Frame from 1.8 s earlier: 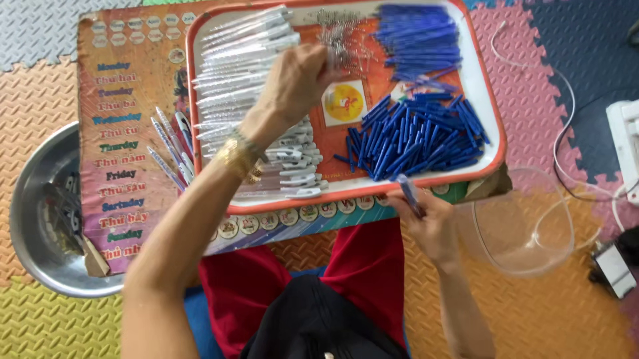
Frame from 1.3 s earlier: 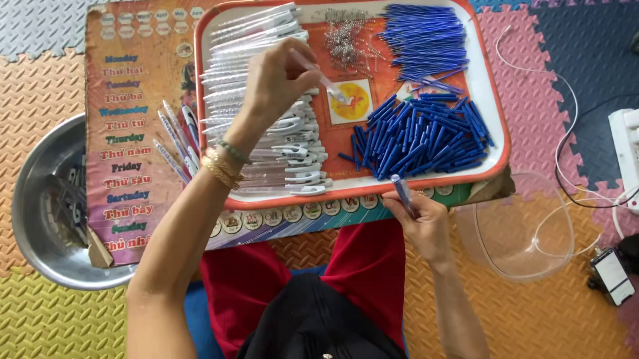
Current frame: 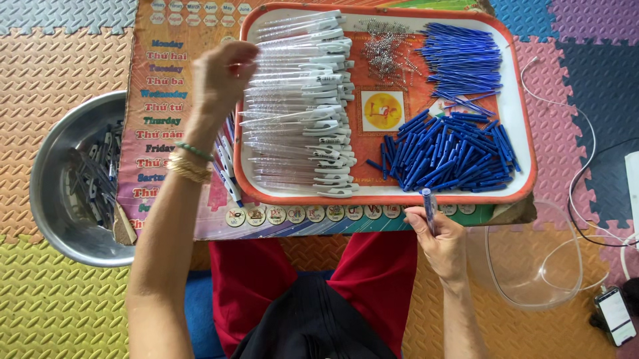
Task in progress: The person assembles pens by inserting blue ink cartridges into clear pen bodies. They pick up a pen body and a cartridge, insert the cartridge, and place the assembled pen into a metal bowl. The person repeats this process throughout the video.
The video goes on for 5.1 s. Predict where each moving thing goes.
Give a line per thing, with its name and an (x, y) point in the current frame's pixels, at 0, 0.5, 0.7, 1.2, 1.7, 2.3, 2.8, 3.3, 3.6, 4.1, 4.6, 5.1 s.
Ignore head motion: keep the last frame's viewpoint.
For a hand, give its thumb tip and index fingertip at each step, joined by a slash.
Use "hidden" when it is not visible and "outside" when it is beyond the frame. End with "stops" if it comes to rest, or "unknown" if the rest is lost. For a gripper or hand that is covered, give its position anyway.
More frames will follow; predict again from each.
clear pen with blue top: (429, 210) (429, 211) (425, 210) (423, 213) (324, 278) (393, 233) (447, 245) (440, 225) (428, 221) (414, 222) (422, 221) (427, 240)
clear pen with white clip: (225, 178) (225, 178) (191, 188) (174, 217) (326, 273) (368, 254) (338, 233) (340, 218) (340, 218) (340, 217) (346, 216) (352, 218)
left hand: (255, 65)/(257, 51) (212, 142)/(189, 126) (209, 146)/(197, 131) (205, 155)/(209, 150) (314, 217)/(315, 210) (365, 266)/(364, 236) (339, 217)/(354, 195) (333, 197)/(353, 184) (333, 191)/(354, 182) (335, 188)/(357, 194) (343, 201)/(358, 188) (353, 209)/(362, 190)
right hand: (410, 216)/(407, 212) (410, 216)/(406, 216) (406, 216)/(402, 214) (403, 220)/(398, 216) (327, 267)/(321, 263) (354, 251)/(364, 235) (453, 250)/(400, 237) (388, 211)/(394, 210) (373, 206)/(381, 205) (349, 212)/(364, 209) (361, 209)/(373, 207) (361, 212)/(375, 216)

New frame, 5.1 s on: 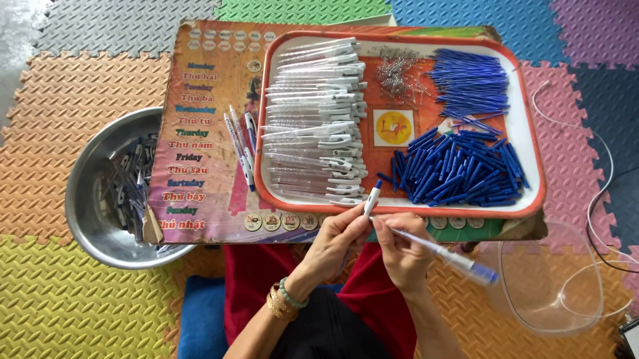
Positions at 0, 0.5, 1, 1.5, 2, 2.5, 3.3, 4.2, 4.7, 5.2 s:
clear pen with blue top: (434, 248) (408, 284) (452, 233) (456, 223) (488, 199) (468, 167) (401, 221) (507, 208) (526, 142) (550, 96)
clear pen with white clip: (361, 219) (360, 220) (375, 240) (378, 245) (368, 246) (367, 238) (363, 216) (345, 235) (355, 231) (351, 234)
blue pen plunger: hidden hidden (403, 217) (408, 224) (423, 209) hidden hidden hidden hidden hidden
thin blue ink cartridge: hidden hidden hidden hidden hidden hidden (375, 221) (429, 215) (464, 139) (483, 121)
left hand: (363, 218)/(373, 200) (363, 216)/(379, 205) (376, 237)/(396, 226) (382, 243)/(403, 224) (371, 244)/(388, 222) (366, 237)/(383, 216) (343, 223)/(349, 223) (356, 242)/(367, 228) (364, 239)/(374, 226) (352, 246)/(355, 233)
right hand: (371, 220)/(385, 224) (376, 252)/(375, 235) (412, 217)/(392, 206) (425, 213)/(412, 217) (453, 189)/(443, 193) (444, 179)/(444, 171) (379, 215)/(366, 214) (460, 205)/(467, 194) (489, 133)/(484, 143) (525, 99)/(521, 93)

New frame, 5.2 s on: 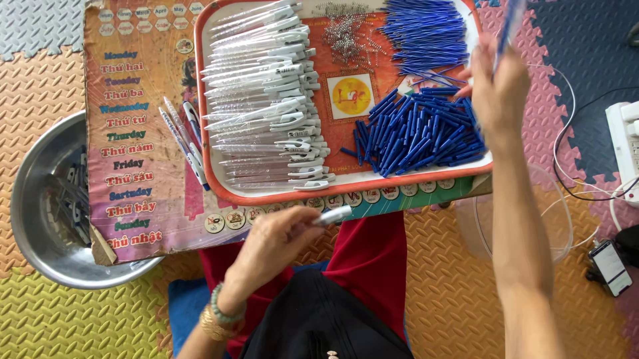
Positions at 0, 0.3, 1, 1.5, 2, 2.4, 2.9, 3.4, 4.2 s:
clear pen with blue top: (504, 40) (377, 184) (392, 171) (367, 80) (351, 81) (397, 142) (448, 168) (456, 202) (398, 200)
clear pen with white clip: (318, 220) (330, 193) (265, 168) (289, 180) (287, 180) (277, 181) (277, 181) (277, 181) hidden
clear pen with white clip: (184, 149) (184, 149) (184, 149) (184, 149) (184, 149) (184, 149) (165, 191) (206, 241) (291, 226)
blue pen plunger: hidden hidden hidden hidden hidden hidden hidden (250, 202) (317, 175)
left hand: (320, 232)/(321, 218) (319, 200)/(319, 203) (264, 170)/(273, 165) (288, 184)/(290, 173) (291, 188)/(290, 168) (171, 149)/(176, 134) (167, 187)/(174, 181) (226, 247)/(236, 222) (299, 212)/(321, 202)
right hand: (479, 47)/(475, 40) (359, 175)/(335, 183) (360, 180)/(353, 172) (355, 101)/(353, 98) (346, 93)/(345, 83) (376, 141)/(376, 140) (412, 166)/(394, 170) (474, 201)/(414, 193) (384, 204)/(345, 197)

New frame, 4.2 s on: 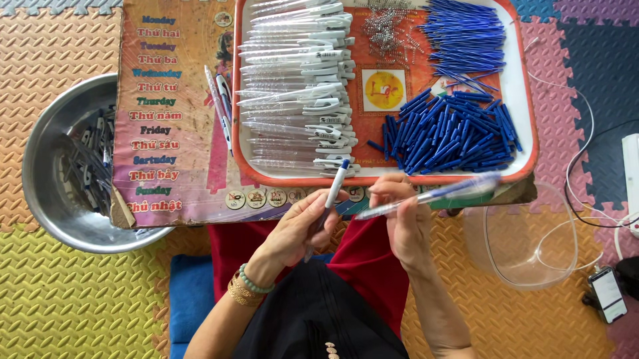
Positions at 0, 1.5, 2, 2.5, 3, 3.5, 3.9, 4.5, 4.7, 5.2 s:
clear pen with blue top: (429, 196) (421, 220) (422, 224) (425, 230) (426, 232) (390, 270) (420, 244) (419, 243) (396, 264) (423, 181)
clear pen with white clip: (327, 207) (341, 208) (343, 208) (344, 210) (348, 207) (347, 207) (347, 209) (351, 205) (349, 204) (365, 214)
blue pen plunger: (345, 164) (357, 163) (356, 163) (355, 162) (354, 162) (353, 160) (359, 163) (359, 162) (359, 160) (378, 189)
left hand: (323, 198)/(345, 191) (335, 197)/(355, 185) (338, 198)/(356, 186) (340, 199)/(356, 187) (342, 200)/(355, 183) (341, 200)/(357, 186) (342, 201)/(361, 191) (345, 199)/(361, 185) (342, 197)/(360, 183) (359, 202)/(374, 224)
right hand: (416, 199)/(374, 188) (362, 205)/(377, 207) (360, 206)/(376, 210) (363, 206)/(379, 210) (362, 207)/(378, 209) (347, 216)/(352, 222) (363, 214)/(377, 216) (361, 210)/(375, 212) (351, 214)/(360, 219) (385, 186)/(371, 178)

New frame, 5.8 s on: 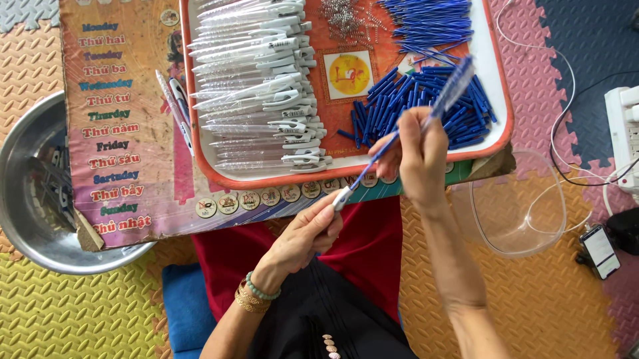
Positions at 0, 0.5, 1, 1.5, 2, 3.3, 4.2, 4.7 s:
clear pen with blue top: (446, 97) (467, 73) (444, 83) (408, 104) (436, 90) (425, 39) (402, 228) (368, 215)
clear pen with white clip: (329, 214) (333, 221) (335, 226) (325, 221) (324, 220) (320, 24) (247, 5) hidden
blue pen plunger: (385, 148) (408, 121) (392, 140) hidden hidden hidden hidden hidden
thin blue ink cartridge: (360, 177) (371, 167) (368, 184) (352, 172) (372, 159) hidden hidden hidden
left hand: (330, 209)/(345, 186) (335, 210)/(350, 193) (343, 209)/(358, 191) (331, 201)/(343, 183) (333, 202)/(345, 181) (315, 25)/(330, 46) (240, 3)/outside (213, 26)/(220, 14)
right hand: (409, 114)/(397, 122) (436, 85)/(425, 94) (414, 105)/(404, 113) (387, 127)/(376, 119) (401, 115)/(397, 126) (433, 56)/(436, 43) (396, 219)/(390, 213) (365, 218)/(365, 219)

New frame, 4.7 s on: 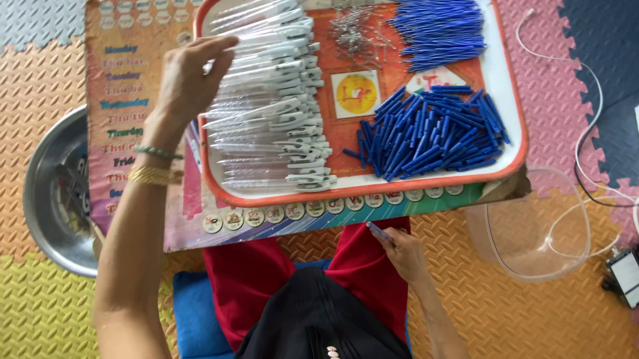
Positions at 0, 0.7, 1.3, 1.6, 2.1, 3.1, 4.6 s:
clear pen with blue top: (380, 234) (385, 235) (385, 235) (386, 234) (386, 233) (411, 244) (439, 242)
clear pen with white clip: (194, 150) (194, 150) (194, 150) (194, 150) (188, 149) (288, 238) (314, 227)
pen with white clip and blue refill: (197, 121) (197, 121) (197, 121) (197, 121) (194, 113) (188, 168) (188, 168)
left hand: (230, 51)/(237, 39) (295, 67)/(287, 29) (289, 81)/(286, 47) (196, 97)/(171, 69) (202, 116)/(184, 94) (304, 229)/(307, 229) (313, 206)/(339, 193)
right hand: (377, 237)/(377, 238) (380, 237)/(384, 234) (380, 235)/(385, 234) (383, 234)/(386, 232) (382, 234)/(385, 233) (380, 240)/(368, 229) (385, 226)/(387, 226)

